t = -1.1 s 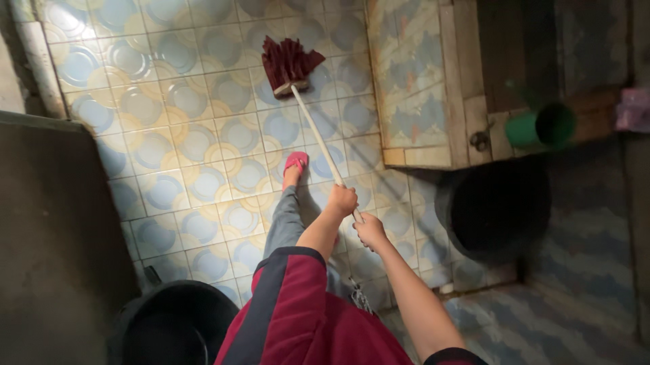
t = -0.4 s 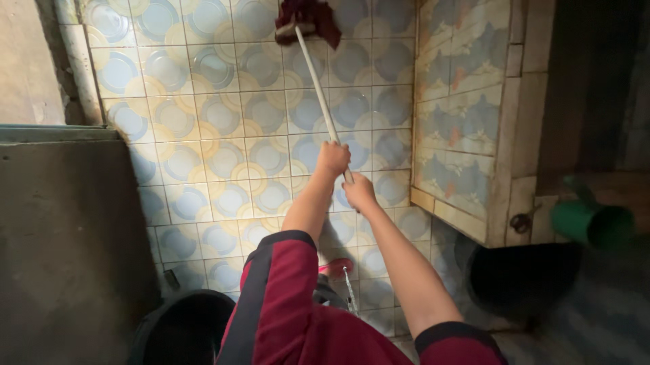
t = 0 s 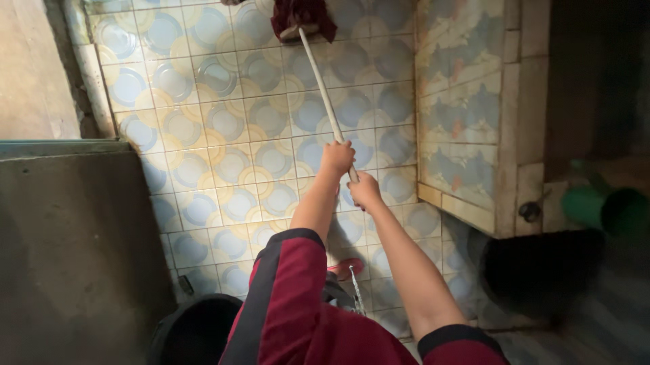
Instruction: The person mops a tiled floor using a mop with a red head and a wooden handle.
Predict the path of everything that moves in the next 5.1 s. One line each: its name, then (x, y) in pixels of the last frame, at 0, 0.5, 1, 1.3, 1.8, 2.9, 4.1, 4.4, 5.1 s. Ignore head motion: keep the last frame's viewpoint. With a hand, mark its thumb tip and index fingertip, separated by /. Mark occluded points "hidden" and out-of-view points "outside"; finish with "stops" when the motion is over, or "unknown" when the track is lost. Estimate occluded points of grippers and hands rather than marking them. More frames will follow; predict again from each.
mop with red head and wooden handle: (326, 99) (384, 131) (388, 143) (360, 133) (228, 123) (377, 114) (412, 59) (409, 48) (395, 85)
left hand: (352, 161)/(349, 157) (403, 201)/(400, 194) (416, 215)/(410, 207) (389, 198)/(383, 192) (284, 166)/(277, 165) (410, 180)/(404, 176) (447, 97)/(445, 97) (440, 63)/(430, 57) (407, 100)/(392, 84)
right hand: (348, 184)/(349, 182) (399, 223)/(401, 222) (416, 236)/(416, 238) (385, 221)/(386, 222) (283, 189)/(282, 182) (410, 202)/(411, 203) (464, 102)/(473, 114) (499, 32)/(485, 39) (467, 49)/(469, 55)

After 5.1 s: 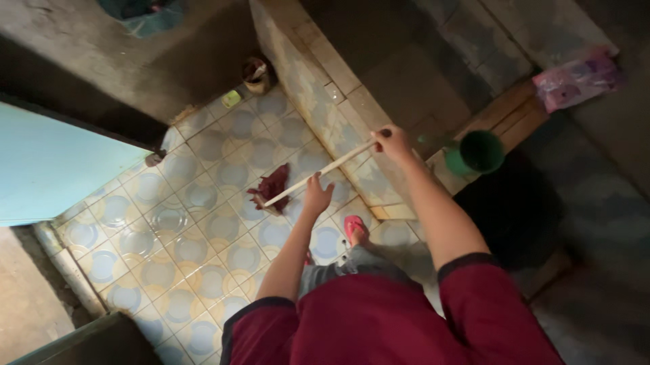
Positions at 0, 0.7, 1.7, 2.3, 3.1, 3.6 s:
mop with red head and wooden handle: (317, 174) (305, 172) (413, 167) stops
left hand: (334, 183)/(319, 170) (312, 215)/(296, 204) (322, 232)/(308, 217) (345, 242)/(322, 214) (366, 239)/(340, 209) (365, 240)/(340, 205)
right hand: (373, 133)/(377, 136) (355, 134)/(374, 117) (396, 164)/(431, 145) (358, 226)/(367, 191) (365, 222)/(369, 188) (364, 229)/(366, 194)

